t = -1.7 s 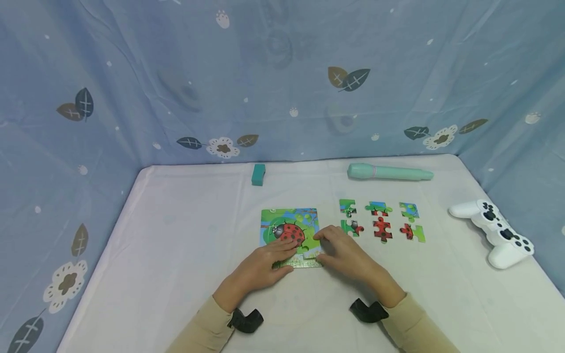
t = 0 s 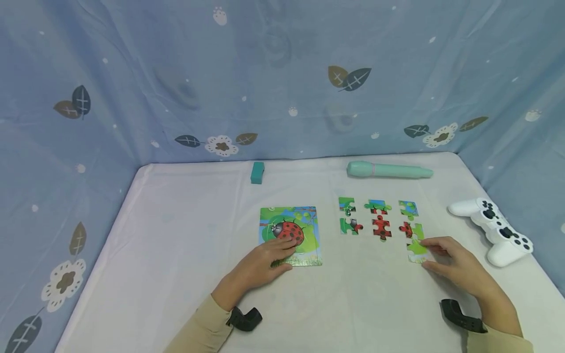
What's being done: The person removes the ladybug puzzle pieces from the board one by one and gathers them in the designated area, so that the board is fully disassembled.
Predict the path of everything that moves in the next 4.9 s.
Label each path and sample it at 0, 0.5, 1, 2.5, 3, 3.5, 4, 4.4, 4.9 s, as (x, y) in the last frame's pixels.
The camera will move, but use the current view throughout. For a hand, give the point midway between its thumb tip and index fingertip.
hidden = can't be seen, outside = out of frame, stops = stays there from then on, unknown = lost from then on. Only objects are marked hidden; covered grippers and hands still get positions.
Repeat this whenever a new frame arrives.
green and white edge puzzle piece with ladybug legs: (295, 258) (295, 258) (295, 258) (296, 247) (332, 240) (376, 247) (385, 251) stops
left hand: (295, 260) (295, 260) (286, 255) (279, 254) (279, 254) (279, 254) (278, 254) (279, 253) (274, 248)
right hand: (425, 253) (386, 247) (314, 251) (301, 249) (339, 242) (384, 247) (393, 252) (387, 248) (337, 246)

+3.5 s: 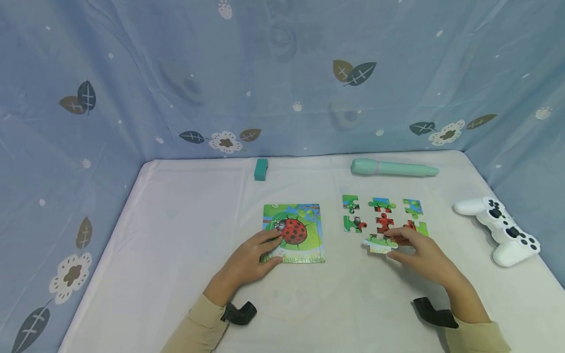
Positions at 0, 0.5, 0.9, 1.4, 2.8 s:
right hand: (388, 245) (396, 251) (391, 246) (341, 243) unknown

